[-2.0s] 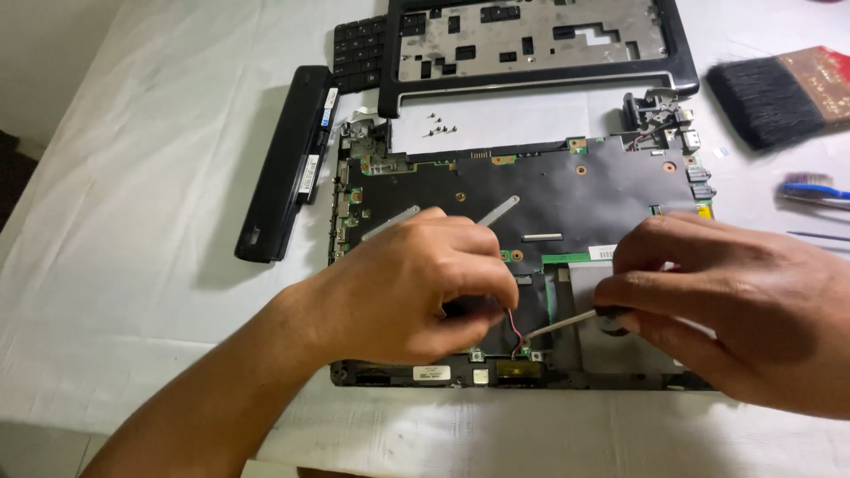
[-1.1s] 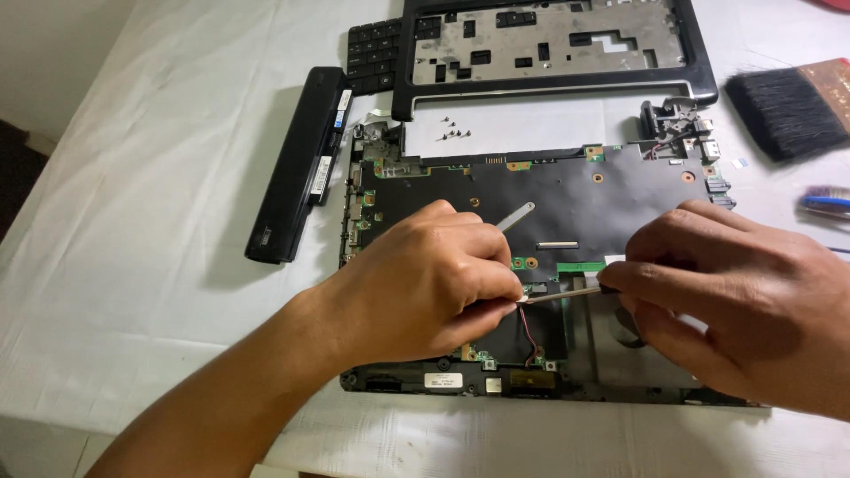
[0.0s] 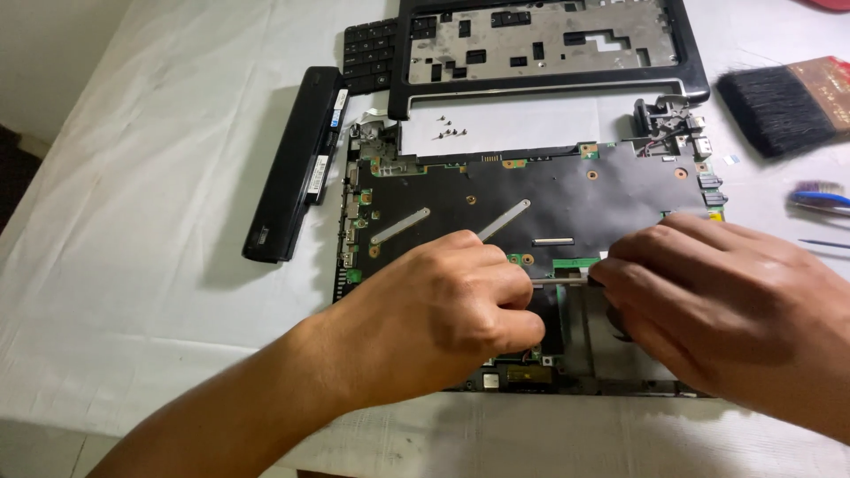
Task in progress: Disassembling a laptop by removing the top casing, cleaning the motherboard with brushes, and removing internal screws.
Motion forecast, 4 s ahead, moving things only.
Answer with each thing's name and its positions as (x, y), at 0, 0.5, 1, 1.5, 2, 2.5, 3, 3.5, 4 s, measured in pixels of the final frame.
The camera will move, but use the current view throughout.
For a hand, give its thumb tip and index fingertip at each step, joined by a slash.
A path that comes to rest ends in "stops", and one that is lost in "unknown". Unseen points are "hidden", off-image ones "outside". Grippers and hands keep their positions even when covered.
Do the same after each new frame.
red-handled screwdriver with black collar: (594, 279) (585, 273) (594, 268) (605, 221) stops
blue toothbrush: (829, 200) (829, 200) (829, 200) outside (673, 193) (576, 293) (571, 286) (584, 292) (575, 278)
thin red and black cable with white plug: hidden hidden hidden (531, 345) (522, 331) (528, 324) (526, 330) stops
left hand: (490, 294)/(481, 339) (515, 304)/(498, 345) (522, 321)/(506, 347) (504, 317)/(527, 331) (482, 298)/(460, 317) (490, 291)/(471, 310) (464, 287)/(479, 335) (462, 309)/(461, 346) (481, 328)/(470, 341)
right hand: (621, 291)/(595, 274) (636, 280)/(600, 278) (606, 282)/(600, 253) outside (732, 192)/(701, 179) (664, 295)/(594, 288) (659, 296)/(594, 276) (671, 302)/(607, 277) (650, 289)/(601, 262)

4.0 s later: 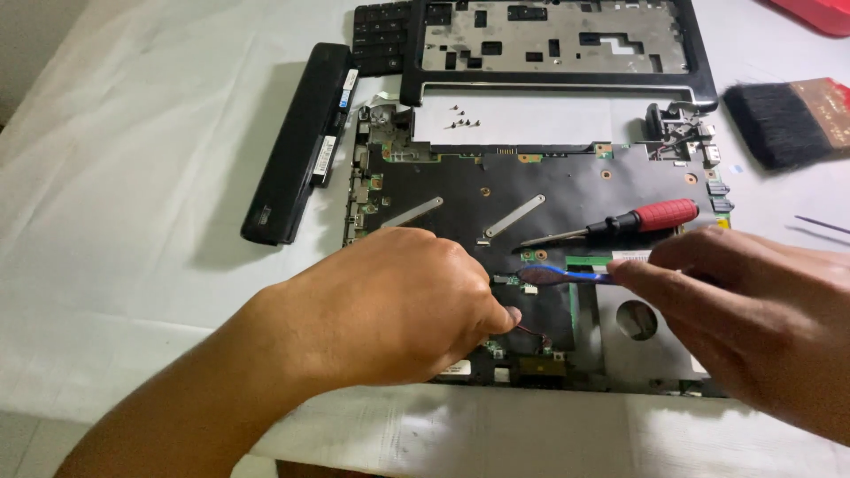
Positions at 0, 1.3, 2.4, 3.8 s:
blue toothbrush: (594, 278) (549, 269) (543, 352) (421, 401)
left hand: (488, 324)/(474, 337) (461, 279)/(432, 290) (461, 393)/(466, 357) (435, 349)/(418, 350)
right hand: (659, 292)/(613, 264) (660, 297)/(604, 258) (648, 353)/(604, 329) (535, 365)/(518, 345)

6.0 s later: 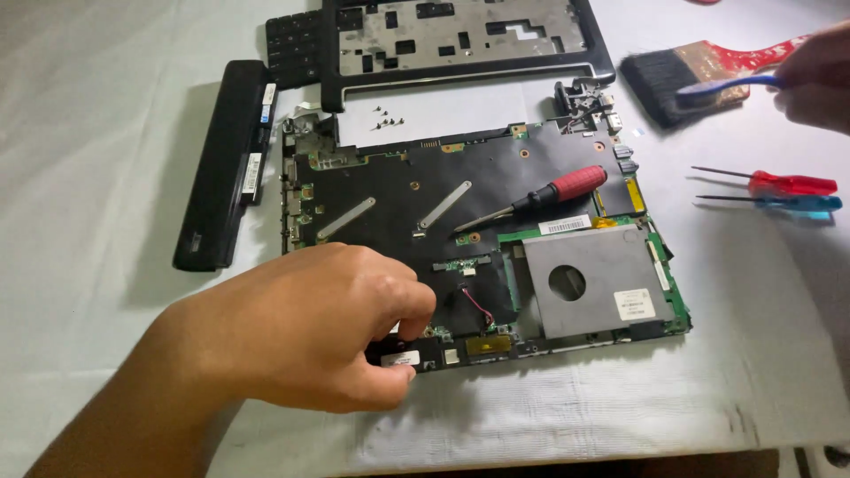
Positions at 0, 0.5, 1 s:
blue toothbrush: (750, 82) (619, 146) hidden
thin red and black cable with white plug: (477, 305) (477, 305) (477, 263)
black speaker bar with white label: (416, 356) (411, 349) (424, 327)
left hand: (398, 368)/(374, 352) (392, 359)/(371, 345) (412, 342)/(386, 325)

